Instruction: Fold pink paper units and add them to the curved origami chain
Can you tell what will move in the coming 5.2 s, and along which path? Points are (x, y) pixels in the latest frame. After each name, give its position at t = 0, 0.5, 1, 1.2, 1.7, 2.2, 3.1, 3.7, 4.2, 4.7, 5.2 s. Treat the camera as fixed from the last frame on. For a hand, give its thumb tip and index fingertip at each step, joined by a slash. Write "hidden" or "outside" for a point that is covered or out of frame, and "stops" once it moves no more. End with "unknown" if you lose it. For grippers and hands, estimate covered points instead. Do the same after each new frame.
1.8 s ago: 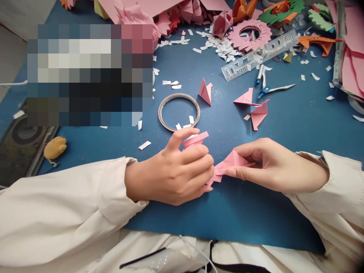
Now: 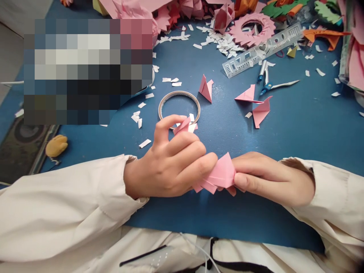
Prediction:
curved pink origami chain: (204, 180) (195, 175) (199, 184) (200, 183) (202, 184) (201, 182) (199, 187) (200, 186) stops
folded pink paper unit: (226, 170) (232, 153) (224, 168) (220, 164) (223, 161) (218, 162) (221, 166) (224, 164) (226, 162) stops
left hand: (207, 166)/(208, 164) (212, 164)/(216, 193) (229, 161)/(218, 181) (229, 161)/(213, 181) (225, 162)/(217, 180) (218, 160)/(226, 163) (220, 165)/(226, 164) (221, 165)/(221, 159) (220, 161)/(220, 163) (219, 163)/(225, 168) (221, 163)/(224, 170)
right hand: (232, 182)/(234, 197) (238, 165)/(231, 186) (226, 173)/(236, 192) (221, 174)/(240, 191) (222, 175)/(247, 187) (229, 161)/(219, 157) (220, 167)/(232, 176) (217, 167)/(229, 179) (219, 168)/(227, 178) (218, 170)/(229, 178) (218, 174)/(227, 180)

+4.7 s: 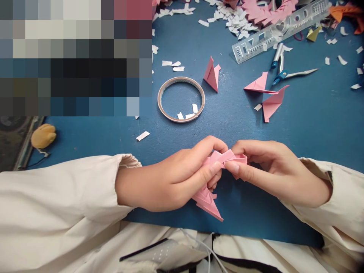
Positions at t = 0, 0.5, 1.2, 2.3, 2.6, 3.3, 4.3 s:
curved pink origami chain: (207, 184) (206, 185) (206, 185) (205, 185) (206, 185) (200, 172) (204, 147)
folded pink paper unit: (258, 84) (258, 84) (258, 84) (258, 84) (258, 84) (258, 84) (265, 70)
left hand: (227, 160)/(231, 165) (229, 160)/(231, 168) (231, 163)/(232, 170) (226, 160)/(230, 166) (226, 160)/(230, 166) (223, 168)/(225, 159) (214, 192)/(214, 181)
right hand: (225, 168)/(235, 176) (225, 173)/(234, 178) (228, 176)/(242, 182) (221, 175)/(234, 179) (220, 173)/(233, 178) (221, 165)/(231, 173) (252, 116)/(252, 96)

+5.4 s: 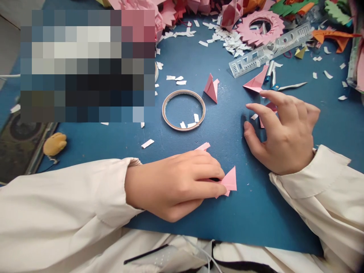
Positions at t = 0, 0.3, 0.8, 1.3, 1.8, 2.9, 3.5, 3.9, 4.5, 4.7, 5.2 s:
curved pink origami chain: (219, 179) (217, 181) (205, 178) stops
thin roll of double-sided tape: (184, 110) (184, 110) (184, 109) (194, 119) (205, 127) (213, 137) (215, 144) (213, 141) stops
left hand: (206, 190)/(224, 195) (203, 183)/(218, 184) (192, 128)/(195, 125) (199, 139)/(202, 141) (208, 151)/(213, 150) (216, 163)/(222, 160) (219, 166)/(221, 167) (217, 167)/(221, 164) (219, 167)/(225, 158) stops
right hand: (246, 124)/(246, 108) (246, 123)/(246, 110) (241, 134)/(236, 126) (240, 142)/(230, 139) (233, 150)/(217, 141) (235, 166)/(235, 178) (243, 170)/(236, 181) (237, 171)/(232, 178) (233, 166)/(237, 162) (233, 164)/(241, 162) (232, 166)/(233, 172)

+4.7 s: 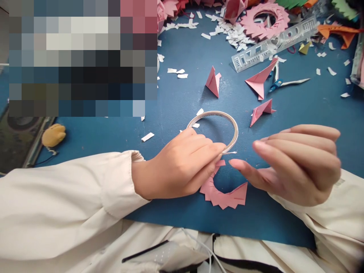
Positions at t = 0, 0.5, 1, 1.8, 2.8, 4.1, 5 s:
thin roll of double-sided tape: (212, 133) (214, 134) (216, 138) (217, 141) (217, 141) (198, 121) (197, 121)
small piece of double-sided tape: hidden hidden hidden (233, 164) (233, 165) (227, 153) (226, 152)
left hand: (218, 159)/(225, 153) (220, 159)/(225, 153) (223, 165)/(226, 158) (222, 164)/(230, 161) (222, 164)/(228, 158) (209, 141)/(214, 132) (215, 151)/(223, 160)
right hand: (233, 157)/(241, 155) (232, 160)/(233, 166) (236, 164)/(238, 176) (240, 166)/(236, 176) (239, 166)/(235, 176) (230, 158)/(231, 168) (233, 161)/(226, 165)

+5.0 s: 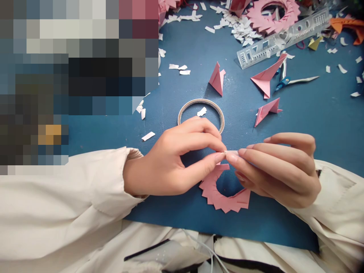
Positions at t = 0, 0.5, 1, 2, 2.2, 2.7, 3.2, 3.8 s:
curved pink origami chain: (216, 197) (216, 197) (216, 197) (212, 147) stops
small piece of double-sided tape: (230, 153) (227, 154) (240, 167) (232, 165) (231, 166) (228, 167) hidden hidden
left hand: (219, 152)/(227, 163) (218, 147)/(221, 158) (213, 140)/(206, 146) (208, 167)/(206, 170) (209, 171)/(215, 166) (209, 170)/(216, 167) (210, 170)/(222, 164) (210, 171)/(223, 163)
right hand: (237, 163)/(230, 167) (235, 170)/(226, 172) (272, 220)/(243, 184) (257, 177)/(244, 177) (254, 175)/(237, 173) (250, 178)/(257, 195) (245, 177)/(233, 174) (247, 179)/(232, 171)

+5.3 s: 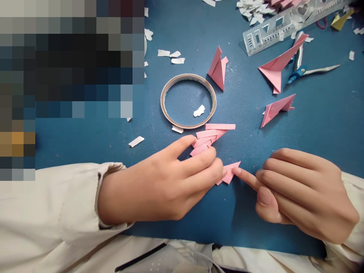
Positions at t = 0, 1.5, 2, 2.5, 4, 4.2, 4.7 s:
folded pink paper unit: (277, 108) (277, 108) (277, 108) (269, 116) (265, 138) (263, 141) (256, 154)
left hand: (210, 184)/(219, 174) (208, 183)/(216, 174) (206, 179)/(213, 171) (206, 180)/(209, 175) (207, 185)/(209, 176) (206, 189)/(212, 177) (202, 192)/(209, 180)
right hand: (256, 182)/(245, 187) (256, 172)/(233, 169) (277, 163)/(240, 149) (263, 132)/(263, 109) (252, 143)/(255, 119) (249, 142)/(247, 121) (242, 160)/(249, 135)

